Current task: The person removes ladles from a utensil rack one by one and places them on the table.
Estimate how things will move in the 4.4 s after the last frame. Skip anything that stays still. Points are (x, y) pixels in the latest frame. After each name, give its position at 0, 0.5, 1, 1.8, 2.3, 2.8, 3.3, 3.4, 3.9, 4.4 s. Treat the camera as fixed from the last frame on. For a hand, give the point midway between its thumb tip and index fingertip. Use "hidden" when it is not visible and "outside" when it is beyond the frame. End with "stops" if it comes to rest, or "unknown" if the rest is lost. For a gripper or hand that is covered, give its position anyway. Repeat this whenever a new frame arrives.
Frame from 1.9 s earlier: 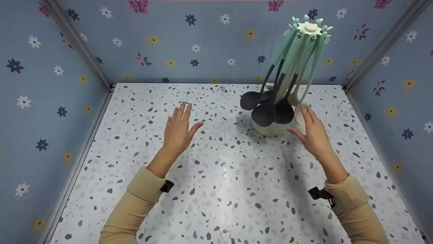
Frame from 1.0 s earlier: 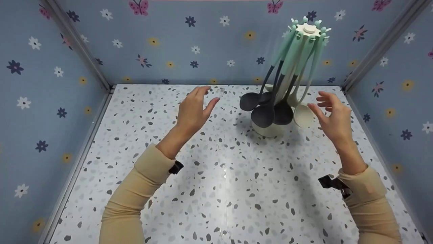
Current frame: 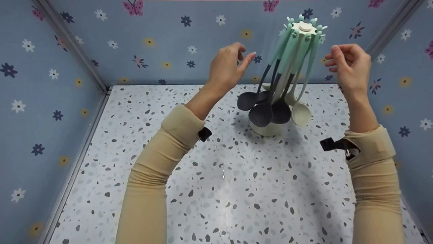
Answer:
cream ladle with mint handle: (305, 85) (305, 85) (305, 85) (305, 85) (304, 84) (304, 85) (303, 85) (303, 85) (299, 86) (295, 88)
black ladle with mint handle: (288, 85) (288, 85) (288, 85) (288, 85) (288, 84) (288, 84) (286, 84) (286, 85) (282, 86) (278, 88)
left hand: (246, 52) (265, 35) (275, 29) (280, 23) (279, 27) (280, 25) (277, 27) (276, 27) (272, 30) (267, 31)
right hand: (327, 47) (328, 31) (327, 24) (318, 24) (315, 26) (315, 25) (315, 25) (315, 25) (312, 28) (307, 29)

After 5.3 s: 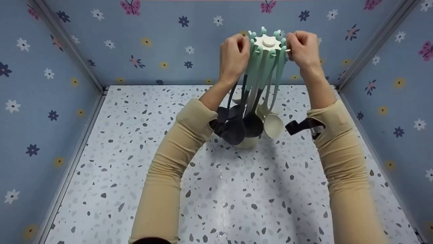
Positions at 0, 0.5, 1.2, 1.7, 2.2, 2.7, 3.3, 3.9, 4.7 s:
cream utensil rack with hanging ladles: (258, 92) (244, 98) (233, 105) stops
cream ladle with mint handle: (275, 96) (263, 102) (252, 107) stops
black ladle with mint handle: (258, 97) (245, 104) (235, 110) stops
second cream ladle with mint handle: (268, 90) (257, 95) (248, 100) stops
left hand: (241, 42) (224, 50) (210, 54) (210, 55) (211, 53) (217, 48) stops
right hand: (283, 39) (267, 46) (256, 50) (253, 50) (256, 58) (257, 78) (252, 103) (244, 116) (245, 118)

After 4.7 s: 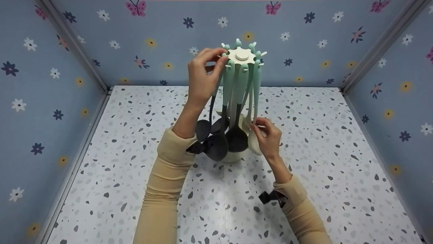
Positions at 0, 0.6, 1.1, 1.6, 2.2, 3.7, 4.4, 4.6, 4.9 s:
cream ladle with mint handle: (256, 108) (261, 108) (275, 109) (277, 115) (270, 127) (264, 143) stops
right hand: (248, 120) (250, 121) (260, 126) (265, 131) (263, 137) (260, 149) stops

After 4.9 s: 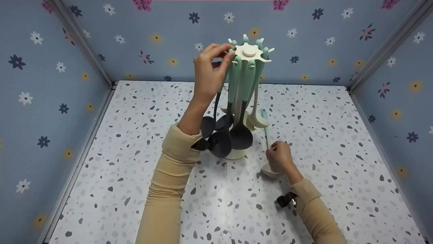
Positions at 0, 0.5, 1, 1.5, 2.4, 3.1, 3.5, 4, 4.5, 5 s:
cream ladle with mint handle: (267, 142) (264, 115) stops
black ladle with mint handle: (244, 108) (244, 108) (244, 108) (244, 108) (243, 108) (244, 108) (246, 108) (248, 108) (252, 111) (268, 115)
right hand: (265, 146) (264, 142) (258, 133) (249, 124) (237, 115) (237, 114) (240, 114) (242, 113) (244, 117) (259, 122)

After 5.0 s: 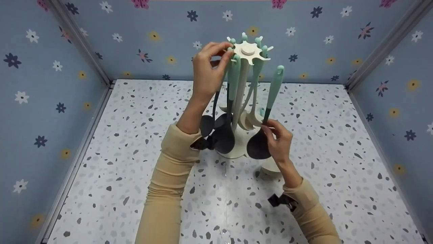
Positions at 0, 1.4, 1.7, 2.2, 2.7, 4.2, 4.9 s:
black ladle with mint handle: (267, 114) (301, 120) (300, 125) (295, 133) (292, 138) (287, 142) (288, 142)
right hand: (258, 120) (292, 128) (292, 132) (289, 137) (286, 142) stops

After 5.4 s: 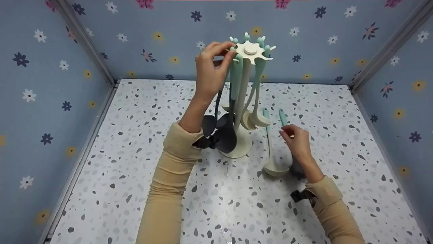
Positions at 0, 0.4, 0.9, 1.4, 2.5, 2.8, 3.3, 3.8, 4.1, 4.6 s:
right hand: (276, 127) (267, 116) (257, 105) (250, 98) (247, 89) (247, 90) (249, 95) (250, 99) (251, 100) (253, 101)

